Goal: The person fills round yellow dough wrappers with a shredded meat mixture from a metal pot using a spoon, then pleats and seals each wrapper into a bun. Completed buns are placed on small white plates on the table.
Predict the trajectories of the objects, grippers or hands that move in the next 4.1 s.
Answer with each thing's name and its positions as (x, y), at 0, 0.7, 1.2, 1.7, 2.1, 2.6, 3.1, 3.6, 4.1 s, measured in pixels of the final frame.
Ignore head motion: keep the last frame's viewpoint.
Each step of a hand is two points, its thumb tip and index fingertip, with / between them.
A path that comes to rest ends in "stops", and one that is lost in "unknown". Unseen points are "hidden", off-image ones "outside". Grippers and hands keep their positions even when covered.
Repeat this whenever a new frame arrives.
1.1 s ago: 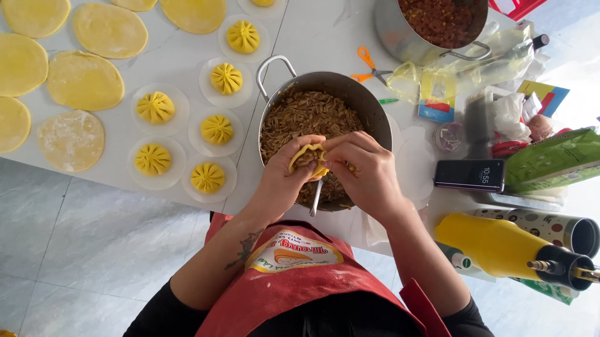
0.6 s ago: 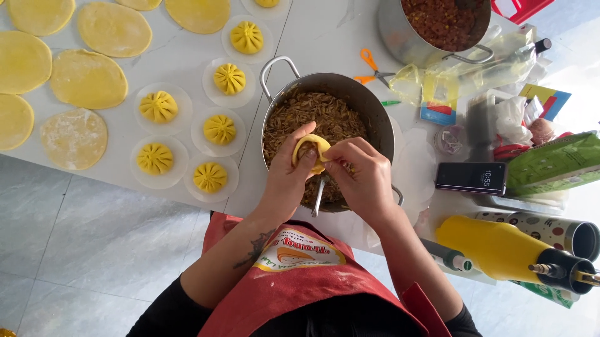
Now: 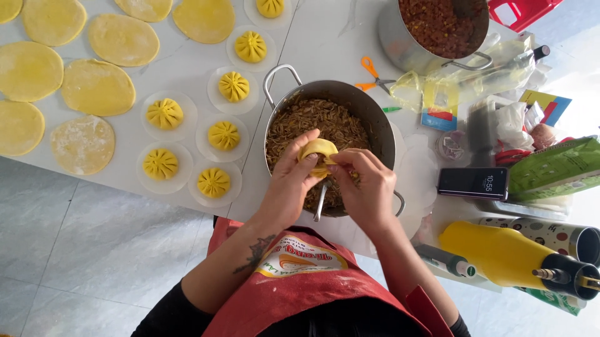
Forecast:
yellow pleated dough bun: (319, 156) (320, 150) (319, 155) (319, 160) (312, 171) (315, 191) (312, 200) (306, 207) (310, 211)
left hand: (313, 158)/(316, 131) (319, 156)/(319, 124) (318, 165)/(329, 126) (304, 152)/(318, 127) (288, 147)/(321, 135) (295, 146)/(336, 169) (304, 151)/(341, 181) (311, 155)/(341, 193) (316, 156)/(343, 199)
right hand: (332, 164)/(334, 159) (336, 156)/(337, 143) (328, 166)/(326, 176) (334, 170)/(331, 169) (334, 179)/(329, 175) (332, 198)/(327, 184) (325, 207)/(322, 198) (313, 213)/(309, 204) (321, 217)/(317, 212)

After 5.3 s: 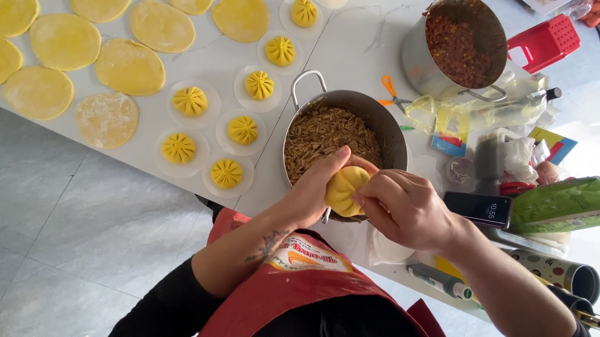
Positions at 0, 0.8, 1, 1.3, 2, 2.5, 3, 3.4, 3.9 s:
yellow pleated dough bun: (348, 190) (347, 186) (346, 189) (356, 185) (351, 199) (324, 178) (280, 170) (184, 139) (142, 65)
round white paper liner: hidden hidden hidden hidden hidden (401, 159) (424, 109) (205, 24) (171, 32)
left hand: (348, 150)/(376, 177) (347, 145)/(373, 171) (344, 138)/(371, 169) (347, 146)/(376, 164) (349, 166)/(366, 184) (325, 142)/(346, 161) (277, 141)/(298, 149) (169, 107)/(199, 113) (136, 32)/(172, 47)
right hand: (360, 198)/(360, 197) (357, 196)/(362, 194) (357, 197)/(360, 192) (372, 194)/(373, 190) (367, 193)/(369, 195) (402, 159)/(397, 160) (428, 111)/(426, 116) (213, 28)/(215, 27) (122, 76)/(118, 25)

